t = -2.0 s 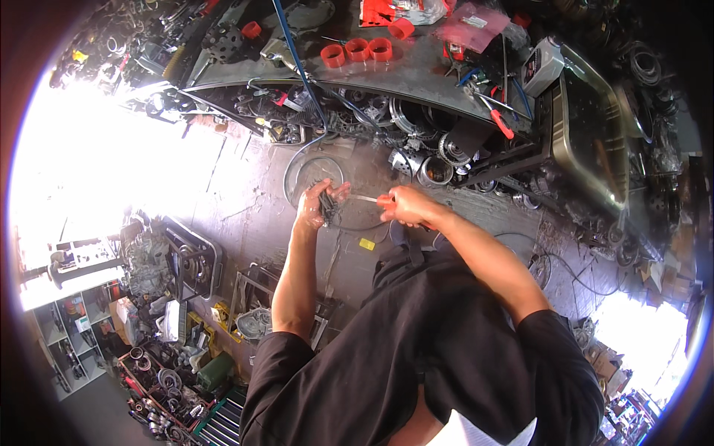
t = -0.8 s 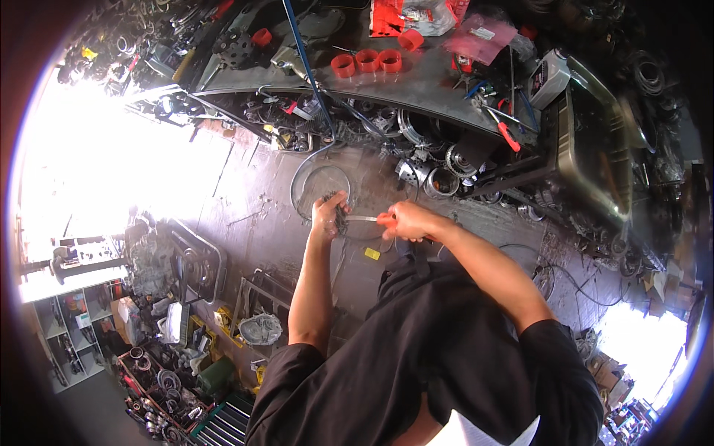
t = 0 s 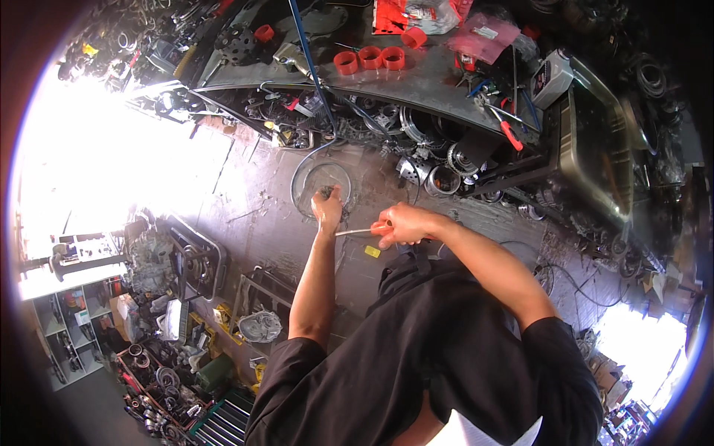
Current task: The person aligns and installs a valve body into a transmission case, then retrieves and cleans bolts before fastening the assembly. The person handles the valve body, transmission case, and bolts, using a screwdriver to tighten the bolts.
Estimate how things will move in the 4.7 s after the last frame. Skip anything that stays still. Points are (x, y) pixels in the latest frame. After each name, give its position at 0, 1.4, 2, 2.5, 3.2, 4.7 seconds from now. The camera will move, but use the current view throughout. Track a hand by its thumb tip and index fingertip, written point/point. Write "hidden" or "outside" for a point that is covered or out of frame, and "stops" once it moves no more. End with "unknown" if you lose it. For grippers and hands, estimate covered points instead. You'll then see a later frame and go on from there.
bunch of long metal bolts: (327, 195) (339, 213) (334, 216) (328, 225) (334, 231) (395, 176)
orange air blow gun: (379, 230) (399, 220) (384, 221) (391, 217) (389, 227) (464, 195)
left hand: (336, 187)/(336, 192) (318, 202)/(321, 204) (339, 213)/(336, 219) (338, 216)/(340, 221) (324, 213)/(327, 215) (414, 153)/(411, 159)
right hand: (377, 230)/(380, 214) (390, 235)/(392, 225) (384, 238)/(386, 231) (385, 232)/(389, 224) (390, 248)/(384, 231) (455, 212)/(458, 210)

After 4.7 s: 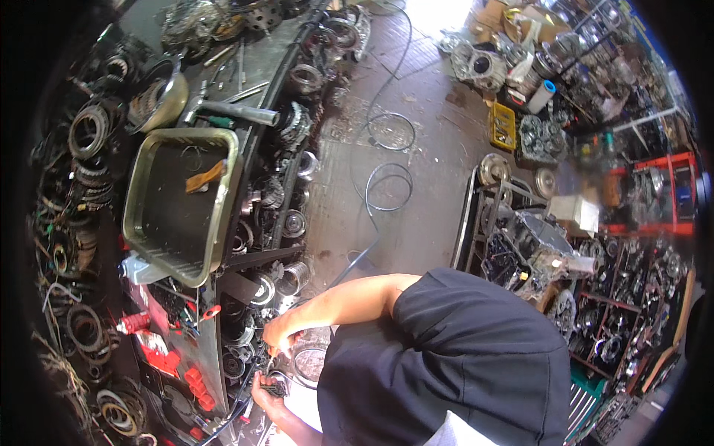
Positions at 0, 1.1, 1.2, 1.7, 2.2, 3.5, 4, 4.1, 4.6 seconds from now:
bunch of long metal bolts: (274, 387) (241, 358) (245, 365) (259, 384) (273, 402) (406, 268) (497, 230) (503, 228) (474, 238)
orange air blow gun: (273, 348) (263, 328) (270, 336) (266, 340) (240, 350) hidden hidden hidden (342, 390)
single metal bolt: hidden hidden hidden hidden hidden hidden (516, 262) (509, 278) (476, 284)
left hand: (255, 372)/(259, 375) (241, 341)/(244, 346) (231, 344)/(236, 347) (246, 364)/(250, 365) (254, 392)/(255, 393) (416, 233)/(421, 238) (513, 230)/(508, 234) (517, 234)/(511, 236) (478, 254)/(474, 251)
right hand: (289, 355)/(287, 350) (279, 341)/(283, 333) (285, 345)/(289, 337) (284, 355)/(281, 350) (239, 359)/(238, 347) (436, 250)/(435, 241) (518, 262)/(517, 259) (512, 277)/(512, 276) (481, 283)/(480, 283)

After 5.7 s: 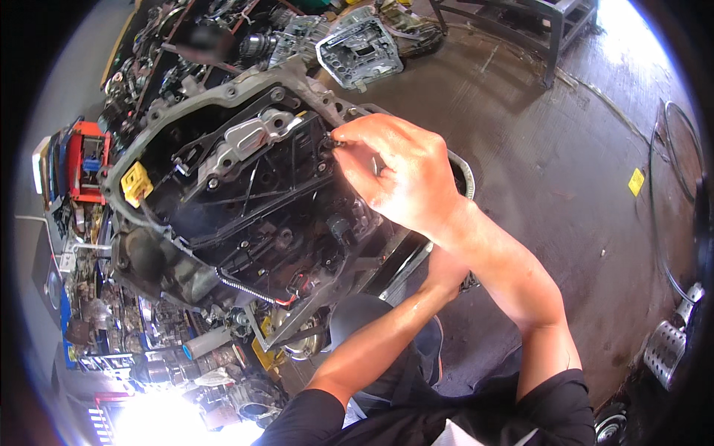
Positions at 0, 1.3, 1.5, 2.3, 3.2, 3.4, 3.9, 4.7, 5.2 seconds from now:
bunch of long metal bolts: (470, 279) (465, 268) (466, 266) (453, 263) (373, 294) (363, 303) (347, 313) stops
single metal bolt: (334, 139) (329, 137) (354, 121) (351, 139) (337, 137) (329, 130) (323, 131) (347, 134) (358, 132)
left hand: (484, 239)/(476, 227) (474, 245)/(477, 246) (476, 244)/(478, 247) (460, 232)/(460, 236) (352, 255)/(360, 254) (336, 262)/(348, 262) (318, 273)/(327, 270) (333, 275)/(337, 277) (333, 273)/(339, 272)
right hand: (343, 153)/(343, 138) (338, 147)/(355, 146) (361, 148)/(361, 141) (370, 163)/(362, 144) (342, 142)/(349, 135) (339, 142)/(352, 133) (338, 145)/(354, 140) (352, 144)/(359, 138) (366, 141)/(375, 135)

